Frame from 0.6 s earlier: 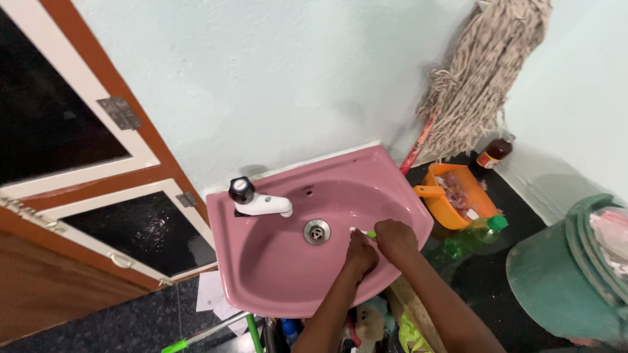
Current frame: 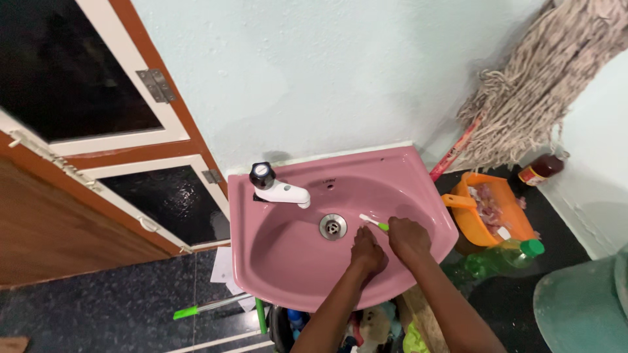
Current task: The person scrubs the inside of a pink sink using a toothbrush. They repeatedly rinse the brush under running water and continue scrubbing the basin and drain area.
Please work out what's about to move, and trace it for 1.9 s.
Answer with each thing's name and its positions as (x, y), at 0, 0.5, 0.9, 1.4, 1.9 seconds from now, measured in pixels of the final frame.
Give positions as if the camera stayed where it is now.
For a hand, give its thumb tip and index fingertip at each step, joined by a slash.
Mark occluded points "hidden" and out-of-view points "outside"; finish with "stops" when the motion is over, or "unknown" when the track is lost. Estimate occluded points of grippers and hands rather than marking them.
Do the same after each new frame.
green and white toothbrush: (381, 226) (360, 228) (355, 222) (351, 221) (332, 222)
left hand: (375, 246)/(364, 225) (365, 240)/(347, 222) (361, 242)/(341, 220) (358, 239)/(333, 217) (322, 237)/(304, 211)
right hand: (396, 232)/(395, 231) (372, 236)/(376, 235) (366, 231)/(369, 228) (361, 228)/(364, 228) (343, 229)/(343, 230)

